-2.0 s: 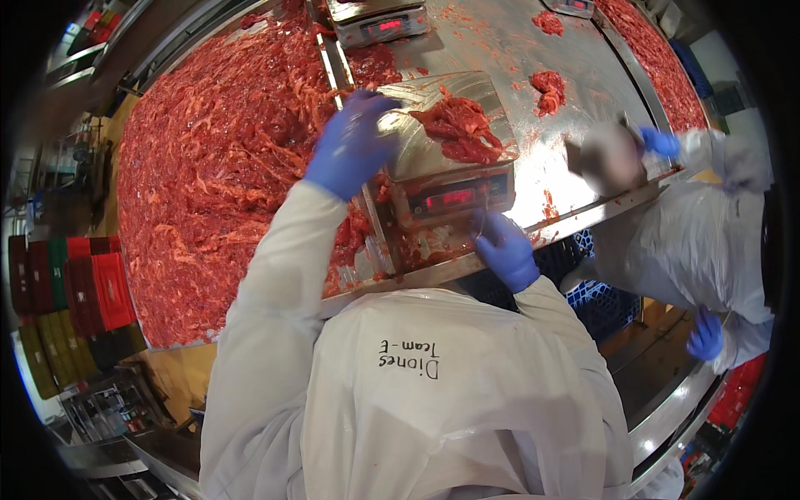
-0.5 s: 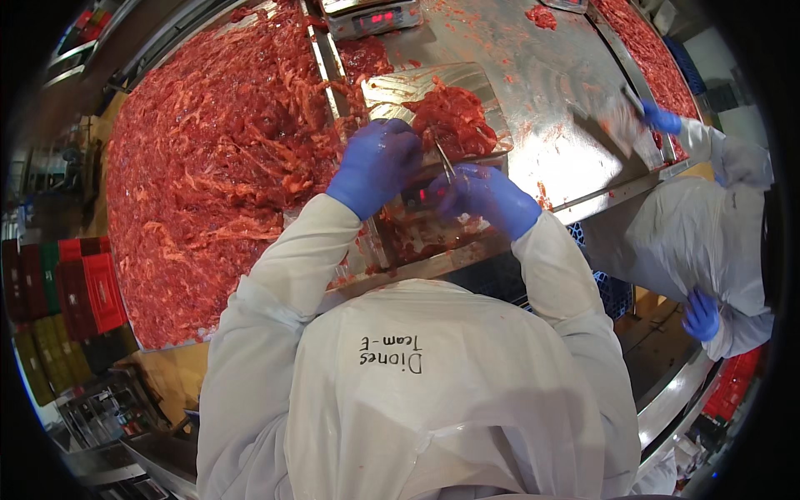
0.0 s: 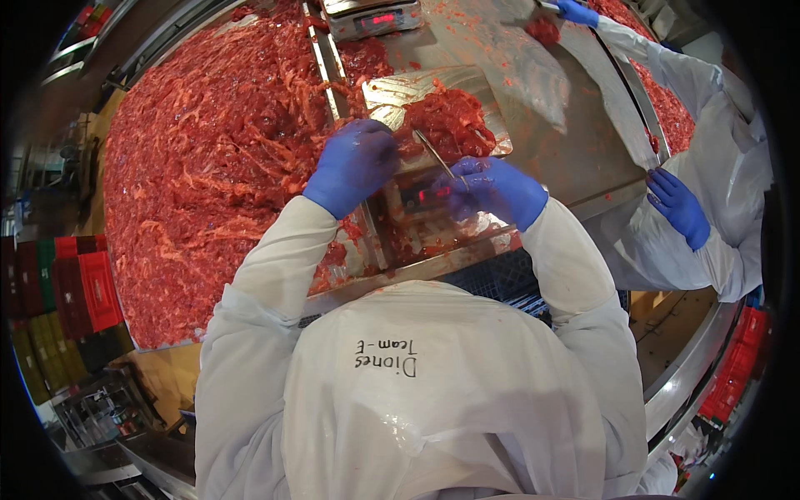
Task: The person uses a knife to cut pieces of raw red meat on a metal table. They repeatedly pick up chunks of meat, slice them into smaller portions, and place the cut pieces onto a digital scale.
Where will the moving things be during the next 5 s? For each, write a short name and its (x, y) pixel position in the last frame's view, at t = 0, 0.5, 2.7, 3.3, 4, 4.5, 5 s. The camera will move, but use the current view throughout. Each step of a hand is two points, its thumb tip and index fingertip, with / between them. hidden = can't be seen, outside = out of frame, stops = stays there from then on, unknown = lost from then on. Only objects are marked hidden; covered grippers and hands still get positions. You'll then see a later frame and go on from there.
metal scissors: (438, 159) (399, 222) (457, 221) (458, 211) (515, 181) (450, 164) (419, 147)
portion of raw red meat: (446, 121) (532, 125) (532, 125) (532, 125) hidden hidden hidden
portion of raw red meat: hidden hidden (398, 103) (431, 119) (431, 119) (438, 120) (437, 117)
left hand: (395, 156)/(395, 146) (332, 179)/(329, 169) (405, 115)/(405, 112) (341, 157)/(335, 151) (346, 136)/(341, 125) (407, 153)/(405, 146) (385, 192)/(384, 187)
right hand: (444, 176)/(435, 184) (417, 245)/(408, 244) (450, 245)/(458, 219) (450, 246)/(461, 217) (495, 204)/(496, 187) (453, 183)/(441, 198) (421, 161)/(415, 164)

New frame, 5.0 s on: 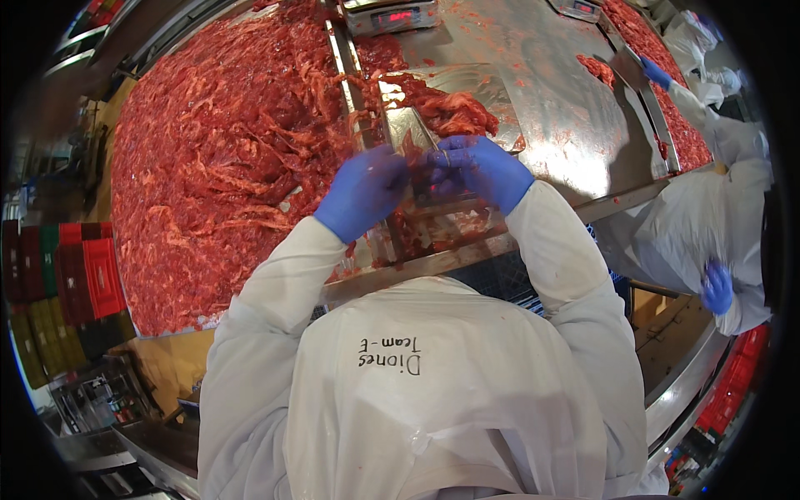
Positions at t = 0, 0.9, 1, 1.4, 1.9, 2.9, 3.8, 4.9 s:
metal scissors: (431, 141) (502, 108) (501, 130) (519, 160) (533, 166) (530, 168) (531, 173) (461, 192)
portion of raw red meat: (450, 112) (452, 115) (564, 109) stops
portion of raw red meat: hidden hidden hidden hidden hidden (334, 179) (460, 113) (462, 121)
left hand: (396, 185)/(396, 180) (400, 130)/(405, 97) (374, 154)/(377, 137) (386, 185)/(388, 186) (342, 132)/(325, 99) (329, 180)/(323, 173) (417, 133)/(411, 129) (414, 157)/(415, 153)
right hand: (433, 155)/(427, 159) (469, 143)/(468, 128) (470, 171)/(467, 154) (490, 200)/(488, 182) (511, 201)/(507, 183) (510, 188)/(519, 172) (507, 192)/(520, 178) (461, 209)/(445, 214)

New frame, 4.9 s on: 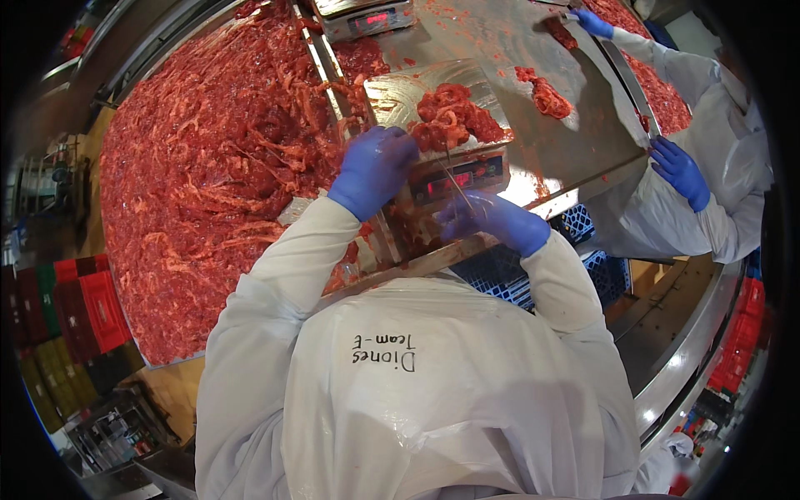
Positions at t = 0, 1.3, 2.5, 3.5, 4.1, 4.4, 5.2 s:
metal scissors: (458, 186) (484, 186) (503, 128) (486, 132) (494, 88) (465, 213) (484, 211)
portion of raw red meat: (452, 117) (455, 114) (447, 119) (450, 115) (526, 90) (537, 105) (537, 105)
portion of raw red meat: hidden hidden hidden hidden hidden (263, 250) (433, 106)
left hand: (409, 157)/(409, 153) (362, 162)/(363, 163) (358, 187)/(354, 174) (424, 124)/(432, 82) (192, 235)/(168, 235) (283, 256)/(262, 246) (368, 150)/(364, 124)
right hand: (460, 203)/(444, 210) (486, 223)/(475, 213) (471, 157)/(483, 106) (487, 166)/(471, 151) (486, 97)/(497, 76) (464, 230)/(460, 205) (477, 226)/(477, 205)

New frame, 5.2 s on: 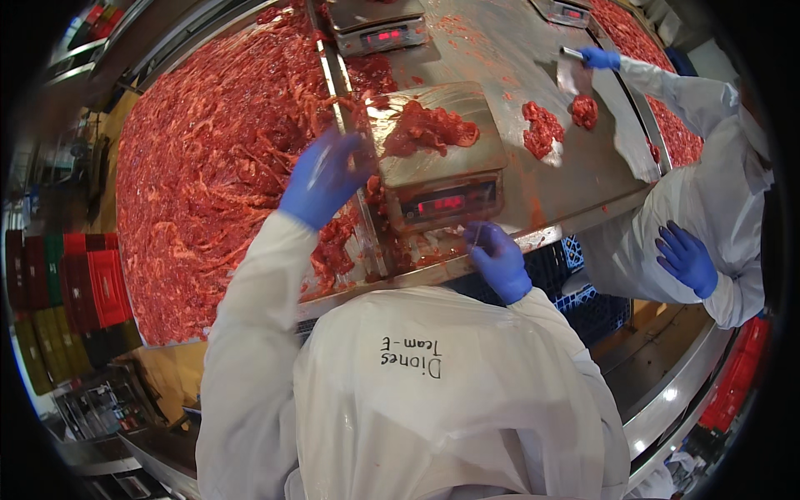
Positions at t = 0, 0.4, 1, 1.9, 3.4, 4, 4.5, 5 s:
metal scissors: (478, 234) (510, 198) (528, 201) (454, 144) (394, 229) (504, 118) (455, 232) (454, 226)
portion of raw red meat: (428, 129) (428, 129) (428, 129) (440, 136) (442, 139) (541, 134) (552, 140) (552, 140)
portion of raw red meat: hidden hidden hidden hidden hidden hidden (336, 187) (430, 116)
left hand: (364, 168)/(362, 144) (366, 197)/(361, 196) (376, 192)/(384, 183) (372, 148)/(375, 116) (338, 211)/(337, 196) (233, 246)/(219, 245) (335, 185)/(335, 175) (435, 125)/(438, 101)
right hand: (468, 248)/(471, 228) (488, 225)/(493, 204) (502, 228)/(506, 209) (433, 176)/(430, 162) (413, 251)/(407, 251) (492, 135)/(510, 111) (447, 252)/(457, 221) (448, 248)/(457, 221)

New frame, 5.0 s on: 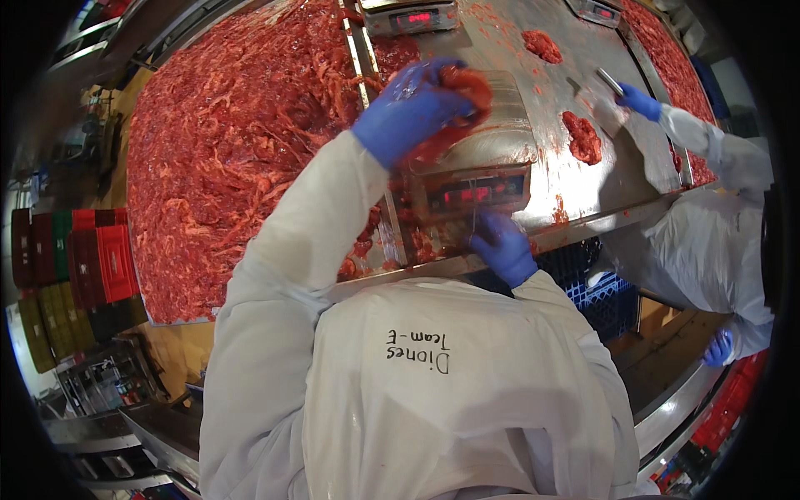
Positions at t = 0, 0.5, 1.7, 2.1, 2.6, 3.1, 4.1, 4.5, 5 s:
metal scissors: (475, 217) (570, 164) (523, 202) (528, 196) (478, 245) (458, 179) (484, 84) (541, 124) (575, 183)
portion of raw red meat: (460, 102) (476, 119) (476, 119) (476, 119) (476, 119) (476, 119) (524, 92) (549, 104) (549, 104)
portion of raw red meat: hidden hidden hidden hidden hidden hidden (351, 203) (390, 152) (475, 119)
left hand: (466, 112)/(469, 88) (371, 129)/(368, 111) (404, 199)/(402, 189) (405, 193)/(413, 188) (369, 169)/(367, 153) (362, 178)/(358, 159) (352, 221)/(355, 197) (390, 156)/(396, 133) (374, 214)/(375, 196)
right hand: (468, 240)/(478, 212) (549, 187)/(545, 173) (512, 226)/(504, 215) (516, 221)/(508, 212) (480, 261)/(474, 252) (461, 221)/(454, 210) (464, 113)/(471, 89) (512, 158)/(514, 129) (547, 208)/(548, 188)

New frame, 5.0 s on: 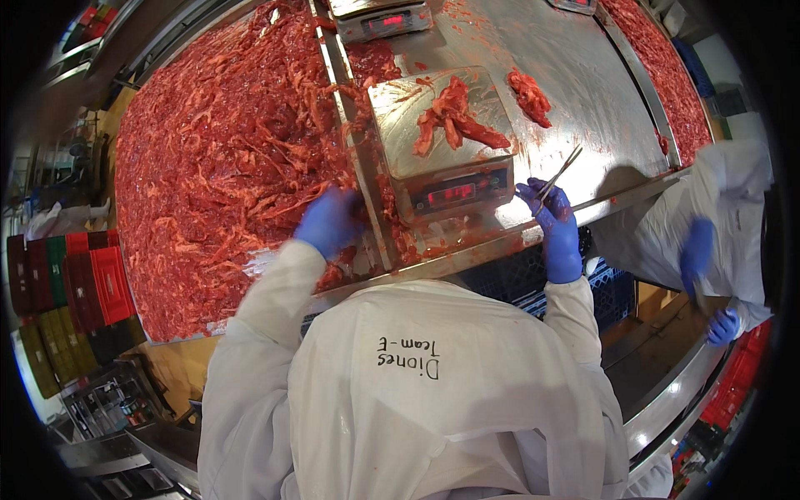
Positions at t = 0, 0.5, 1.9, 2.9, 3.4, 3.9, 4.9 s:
metal scissors: (559, 174) (541, 145) (482, 180) (437, 145) (394, 201) (472, 139) (413, 149)
left hand: (359, 219)/(359, 201) (380, 138)/(379, 112) (397, 157)/(405, 152) (402, 171)/(404, 168) (339, 167)/(342, 153) (406, 109)/(408, 93) (397, 168)/(401, 159)
right hand: (532, 201)/(532, 181) (512, 179)/(512, 154) (477, 212)/(471, 202) (439, 150)/(425, 159) (403, 224)/(399, 224) (480, 140)/(460, 149) (417, 164)/(412, 172)

